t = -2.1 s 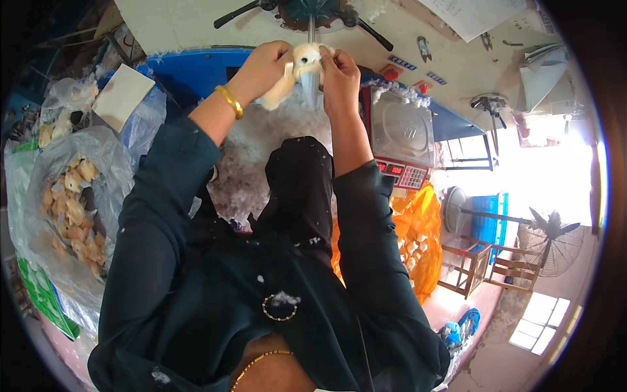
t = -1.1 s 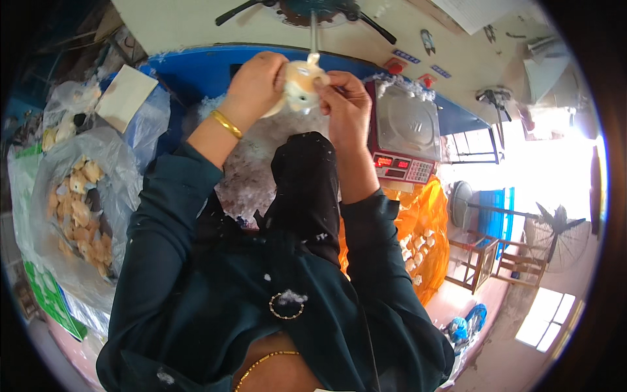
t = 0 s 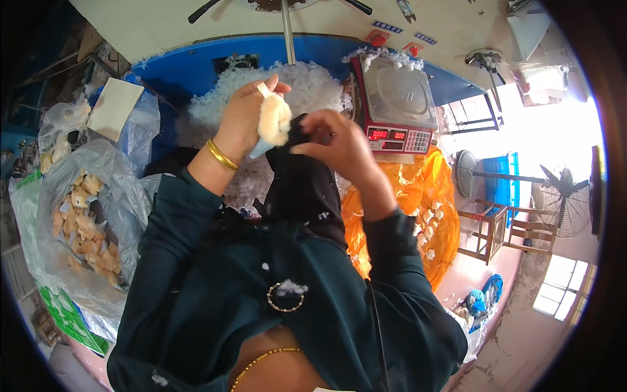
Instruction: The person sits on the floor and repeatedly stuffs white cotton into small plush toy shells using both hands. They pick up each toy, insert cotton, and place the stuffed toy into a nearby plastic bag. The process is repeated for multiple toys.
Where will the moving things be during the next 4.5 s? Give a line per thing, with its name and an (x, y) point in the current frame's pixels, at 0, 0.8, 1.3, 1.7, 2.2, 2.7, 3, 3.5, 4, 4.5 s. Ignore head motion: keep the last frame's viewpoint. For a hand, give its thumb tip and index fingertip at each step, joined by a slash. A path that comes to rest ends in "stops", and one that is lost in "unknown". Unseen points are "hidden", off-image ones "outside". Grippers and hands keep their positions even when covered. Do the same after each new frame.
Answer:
tan and cream plush toy with blue horn: (273, 120) (286, 106) (289, 119) (292, 94) (289, 27) (294, 66) (297, 66) (300, 68) (314, 77) hidden
left hand: (278, 77)/(286, 92) (270, 102)/(273, 97) (285, 116)/(282, 106) (279, 80)/(286, 83) (281, 13)/(283, 17) (284, 46)/(276, 55) (286, 54)/(278, 61) (281, 58)/(274, 62) (289, 77)/(284, 80) (96, 176)/(91, 180)
right hand: (300, 146)/(311, 128) (287, 95)/(292, 96) (295, 108)/(292, 102) (306, 76)/(303, 77) (300, 13)/(298, 18) (311, 46)/(310, 49) (316, 47)/(318, 51) (318, 51)/(322, 52) (339, 72)/(340, 71) (413, 178)/(418, 183)

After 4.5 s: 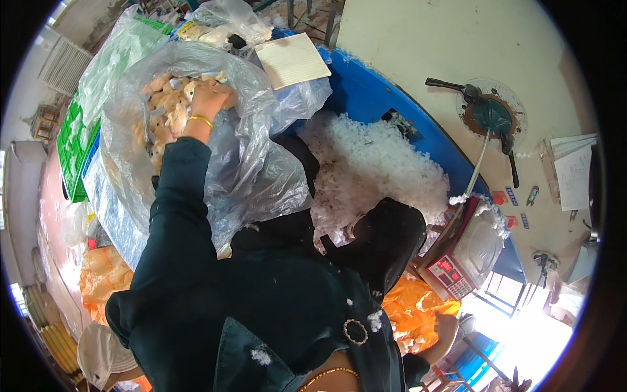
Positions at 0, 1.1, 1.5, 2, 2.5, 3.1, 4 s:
tan and cream plush toy with blue horn: hidden (362, 181) (415, 193) (416, 210) (425, 200) (468, 147) (450, 187)
tan and cream plush toy with blue horn: hidden hidden (381, 221) (398, 229) (413, 205) (453, 159) (435, 199)
left hand: (227, 89)/(218, 86) (379, 159)/(389, 173) (411, 198)/(408, 194) (427, 222)/(423, 214) (436, 191)/(434, 185) (474, 147)/(467, 140) (460, 181)/(459, 177)
right hand: (436, 312)/(435, 318) (378, 198)/(383, 186) (438, 206)/(434, 201) (435, 214)/(434, 207) (453, 210)/(447, 212) (488, 151)/(483, 154) (478, 189)/(478, 193)

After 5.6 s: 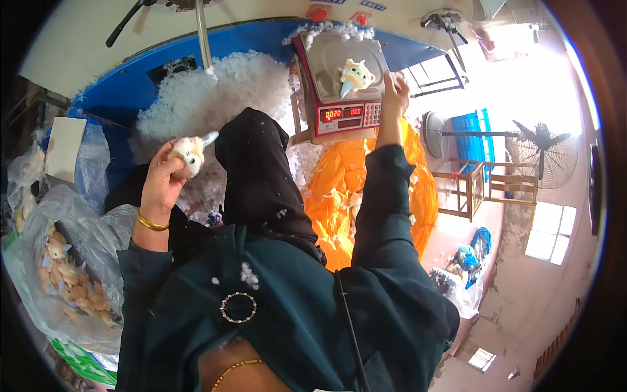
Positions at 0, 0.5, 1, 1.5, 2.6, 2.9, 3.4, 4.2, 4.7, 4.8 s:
tan and cream plush toy with blue horn: (188, 156) (202, 137) (197, 140) (210, 140) (218, 70) (213, 23) (225, 61) (214, 71) (236, 73) (268, 88)
left hand: (181, 162)/(185, 140) (197, 146)/(193, 117) (208, 140)/(202, 121) (207, 150)/(203, 136) (201, 63)/(202, 62) (198, 12)/(201, 18) (205, 49)/(199, 55) (187, 63)/(185, 69) (205, 87)/(199, 88) (167, 106)/(166, 105)
right hand: (384, 74)/(398, 79) (381, 121)/(393, 107) (207, 138)/(206, 122) (221, 127)/(220, 117) (234, 46)/(238, 55) outside/(226, 10) (233, 26)/(239, 37) (223, 39)/(233, 45) (264, 47)/(268, 53) (291, 69)/(296, 74)

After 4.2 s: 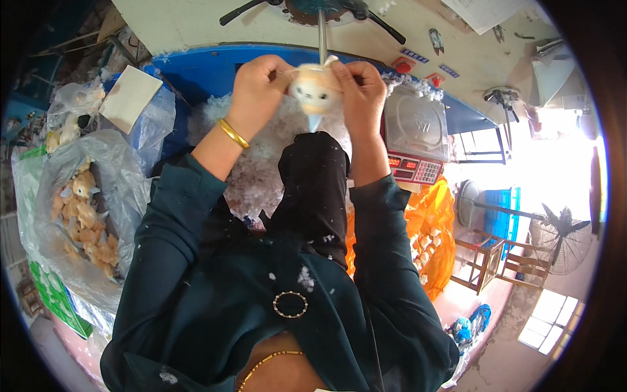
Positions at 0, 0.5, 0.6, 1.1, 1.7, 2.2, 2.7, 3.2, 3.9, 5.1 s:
tan and cream plush toy with blue horn: (315, 90) (334, 100) (350, 121) hidden hidden hidden hidden hidden hidden hidden
tan and cream plush toy with blue horn: (84, 184) (84, 184) (84, 184) (85, 182) (170, 131) (291, 129) (293, 139) (319, 77) (318, 55) (325, 92)
tan and cream plush toy with blue horn: hidden hidden hidden hidden hidden (238, 161) (269, 164) (295, 96) (294, 74) hidden
tan and cream plush toy with blue horn: hidden hidden hidden hidden hidden (221, 178) (252, 177) (283, 110) (277, 83) hidden
left hand: (294, 74)/(289, 78) (307, 102)/(300, 101) (264, 105)/(262, 103) (93, 185)/(73, 183) (172, 159)/(151, 140) (242, 138)/(239, 129) (281, 141)/(279, 131) (309, 71)/(306, 71) (303, 45)/(298, 46) (305, 78)/(303, 78)
right hand: (333, 66)/(338, 74) (361, 85)/(363, 91) (375, 112)/(378, 117) (403, 186)/(409, 188) (207, 158)/(206, 132) (300, 124)/(286, 112) (308, 128)/(313, 115) (338, 64)/(332, 68) (334, 39)/(330, 45) (343, 77)/(346, 75)

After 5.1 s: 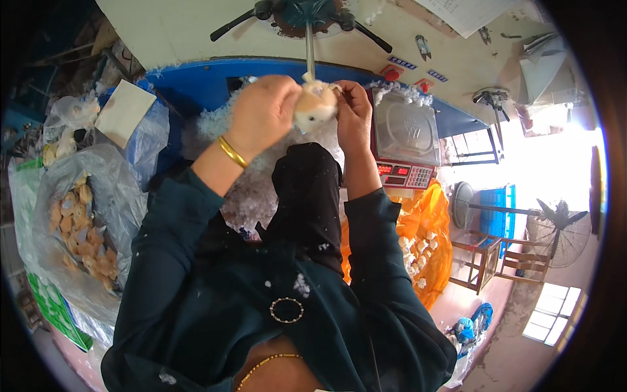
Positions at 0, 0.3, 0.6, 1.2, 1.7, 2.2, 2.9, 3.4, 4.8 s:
tan and cream plush toy with blue horn: (315, 105) (311, 106) (365, 184) hidden hidden hidden hidden hidden hidden
tan and cream plush toy with blue horn: hidden hidden (269, 125) (294, 146) (298, 170) (296, 148) (306, 76) (302, 97) (390, 228)
tan and cream plush toy with blue horn: hidden hidden (251, 146) (265, 181) (243, 189) (258, 177) (276, 101) (273, 112) (270, 154)
left hand: (295, 92)/(293, 92) (291, 97)/(289, 97) (267, 97)/(272, 101) (292, 147)/(289, 135) (272, 157)/(272, 153) (284, 138)/(286, 135) (295, 61)/(290, 67) (291, 77)/(283, 81) (285, 104)/(284, 118)
right hand: (332, 89)/(334, 86) (331, 99)/(333, 96) (380, 182)/(383, 178) (302, 135)/(299, 139) (303, 149)/(297, 153) (309, 136)/(310, 133) (321, 56)/(320, 64) (322, 82)/(326, 89) (383, 199)/(389, 199)

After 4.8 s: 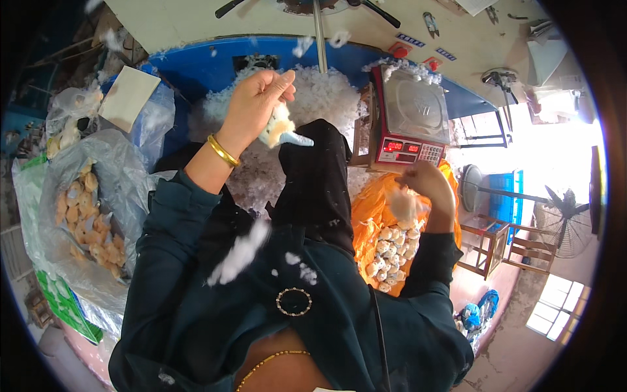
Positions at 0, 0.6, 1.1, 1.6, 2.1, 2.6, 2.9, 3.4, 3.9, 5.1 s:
tan and cream plush toy with blue horn: (278, 126) (301, 115) (314, 60) (315, 60) (308, 73) (310, 77) (342, 88) hidden hidden hidden
tan and cream plush toy with blue horn: hidden hidden hidden hidden hidden hidden hidden (90, 189) (98, 176) (286, 127)
left hand: (292, 76)/(291, 91) (291, 101)/(294, 103) (302, 44)/(301, 54) (301, 43)/(296, 53) (298, 50)/(295, 52) (299, 59)/(297, 59) (321, 86)/(311, 85) (99, 186)/(87, 190) (102, 179)/(100, 174) (273, 128)/(264, 117)
right hand: (393, 174)/(400, 174) (318, 110)/(314, 109) (329, 46)/(326, 52) (331, 40)/(331, 49) (329, 58)/(335, 62) (331, 66)/(337, 63) (361, 85)/(363, 79) (435, 181)/(440, 183) (324, 133)/(324, 128) (290, 126)/(291, 115)

